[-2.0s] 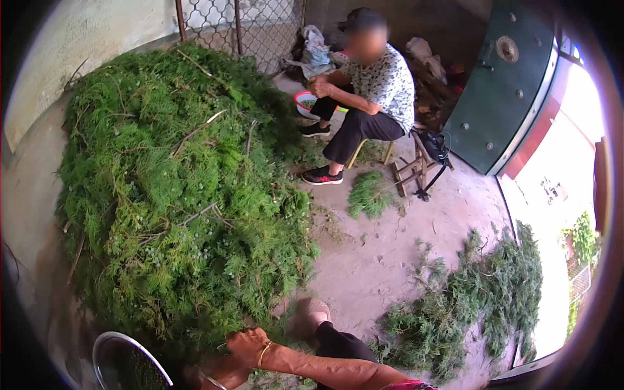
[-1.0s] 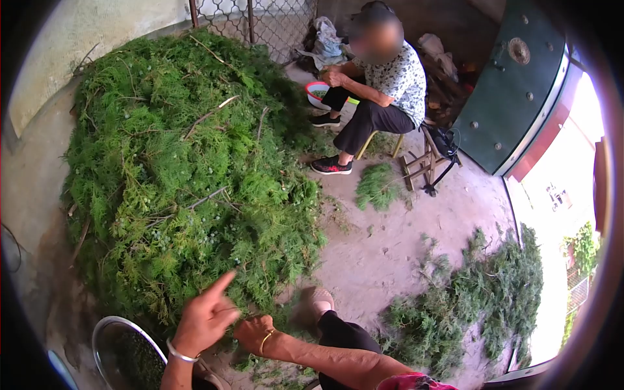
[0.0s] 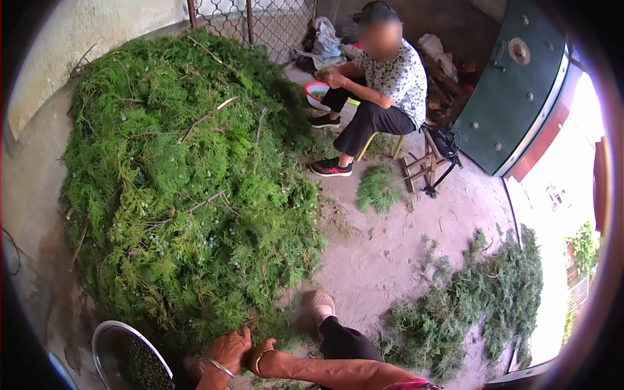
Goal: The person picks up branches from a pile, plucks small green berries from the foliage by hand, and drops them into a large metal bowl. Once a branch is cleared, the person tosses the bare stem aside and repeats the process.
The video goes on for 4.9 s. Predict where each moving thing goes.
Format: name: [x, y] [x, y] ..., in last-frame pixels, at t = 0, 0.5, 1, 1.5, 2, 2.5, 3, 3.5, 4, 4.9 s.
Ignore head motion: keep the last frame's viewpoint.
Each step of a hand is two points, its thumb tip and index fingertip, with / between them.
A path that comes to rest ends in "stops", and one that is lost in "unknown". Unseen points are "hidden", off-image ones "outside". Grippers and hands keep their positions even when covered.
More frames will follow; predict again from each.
leafy cypress sprig with thin stem: hidden hidden hidden hidden [252, 261] [213, 267] [239, 273] [211, 290] [201, 300] [206, 316]
left hand: [243, 344]/[242, 333] [240, 347]/[237, 336] [240, 356]/[238, 349] [257, 279]/[246, 268] [237, 273]/[241, 273] [227, 320]/[223, 315] [241, 329]/[238, 323] [203, 319]/[192, 297] [170, 320]/[174, 303] [159, 311]/[166, 305]
right hand: [264, 372]/[253, 362] [259, 369]/[253, 362] [263, 361]/[260, 354] [280, 349]/[276, 341] [281, 341]/[275, 331] [231, 297]/[233, 287] [232, 287]/[235, 298] [225, 302]/[235, 312] [222, 301]/[233, 307] [224, 330]/[225, 320]

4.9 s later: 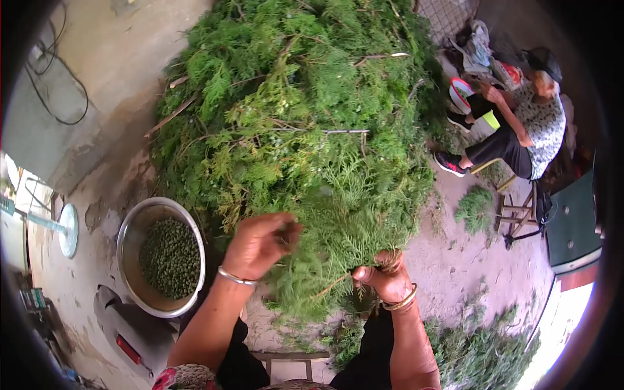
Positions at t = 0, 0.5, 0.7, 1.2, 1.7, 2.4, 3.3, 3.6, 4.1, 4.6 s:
leafy cypress sprig with thin stem: [336, 249] [318, 263] [317, 258] [327, 243] [393, 204] [406, 218] hidden hidden hidden hidden
cypress branch with curved brown stem: hidden hidden hidden hidden hidden hidden hidden hidden [288, 230] [313, 242]
left hand: [280, 221]/[290, 217] [265, 217]/[274, 208] [288, 232]/[282, 222] [249, 202]/[262, 202] [271, 230]/[274, 233] [370, 284]/[368, 273] [513, 347]/[527, 308] [309, 221]/[303, 213] [287, 235]/[280, 240] [300, 207]/[302, 208]
right hand: [351, 272]/[357, 262] [341, 279]/[363, 274] [336, 282]/[347, 277] [362, 253]/[360, 254] [402, 222]/[394, 224] [399, 240]/[397, 227] [358, 309]/[357, 301] [358, 308]/[362, 294] [349, 300]/[345, 285] [347, 288]/[354, 275]

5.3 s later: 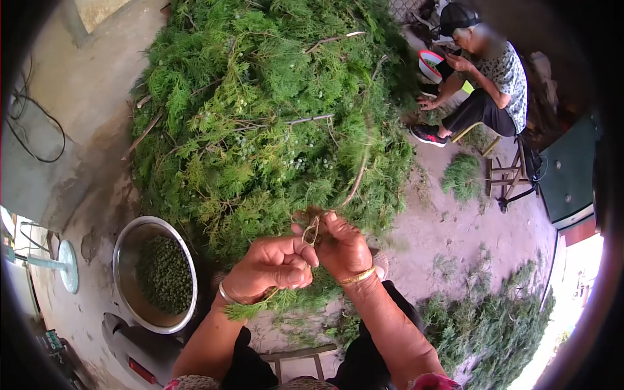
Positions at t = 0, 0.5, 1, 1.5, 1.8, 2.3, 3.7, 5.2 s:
cypress branch with curved brown stem: [327, 219] [337, 208] [320, 218] [338, 210] [336, 225] [331, 239] [356, 221] [342, 232]
left hand: [305, 273]/[315, 263] [265, 231]/[270, 220] [252, 227]/[254, 215] [284, 252]/[284, 248] [284, 251]/[292, 258] [275, 268]/[280, 263] [253, 234]/[263, 240] [270, 265]/[276, 269]
right hand: [327, 219]/[312, 207] [329, 217]/[333, 214] [318, 226]/[320, 220] [334, 216]/[338, 214] [343, 204]/[337, 211] [350, 202]/[342, 216] [387, 188]/[381, 197] [364, 196]/[356, 209]

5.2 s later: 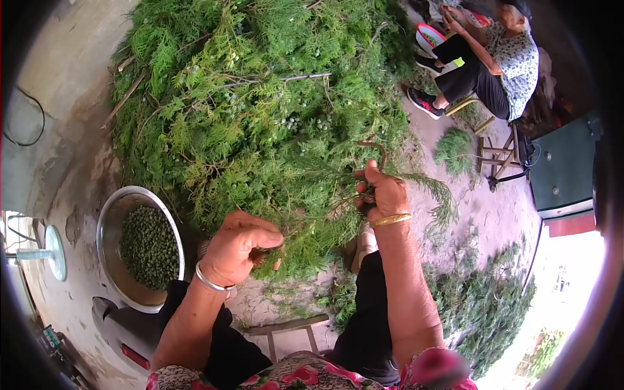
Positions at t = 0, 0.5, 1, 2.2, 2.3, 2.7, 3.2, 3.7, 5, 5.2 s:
cypress branch with curved brown stem: [351, 195] [371, 176] [352, 179] [370, 156] [365, 156] [356, 172] [348, 183] [334, 187] [366, 180] [318, 189]
left hand: [271, 234]/[277, 237] [285, 231]/[285, 232] [277, 190]/[310, 208] [319, 240]/[323, 233] [320, 234]/[320, 226] [330, 228]/[327, 218] [329, 234]/[325, 222] [328, 233]/[327, 224] [276, 207]/[297, 207] [283, 207]/[294, 207]
right hand: [372, 157]/[362, 171] [400, 167]/[398, 156] [376, 158]/[358, 167] [392, 161]/[389, 154] [389, 163]/[386, 155] [381, 167]/[375, 159] [359, 168]/[353, 167] [358, 170]/[351, 168] [390, 158]/[382, 152] [323, 198]/[325, 191]

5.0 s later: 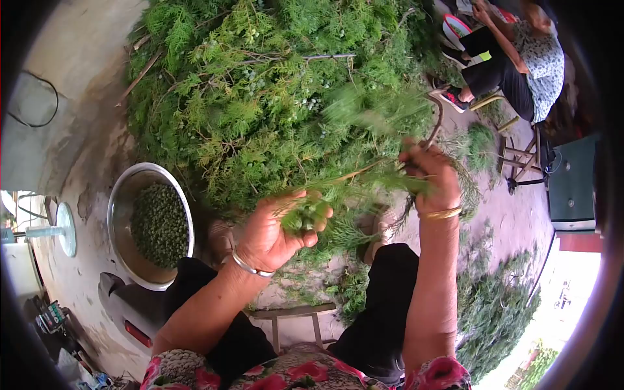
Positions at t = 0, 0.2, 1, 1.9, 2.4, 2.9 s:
cypress branch with curved brown stem: [390, 166] [337, 172] [335, 178] [351, 188] [373, 168] [339, 178]
handful of small green berries: [306, 216] [300, 214] [291, 204] [286, 216] hidden hidden
left hand: [291, 188]/[314, 190] [299, 189]/[310, 190] [317, 207]/[319, 199] [269, 175]/[305, 193] [127, 206]/[103, 192] [163, 200]/[156, 178]
right hand: [417, 145]/[407, 138] [342, 182]/[345, 175] [349, 168]/[350, 165] [337, 169]/[334, 156] [388, 147]/[379, 149] [336, 183]/[335, 188]

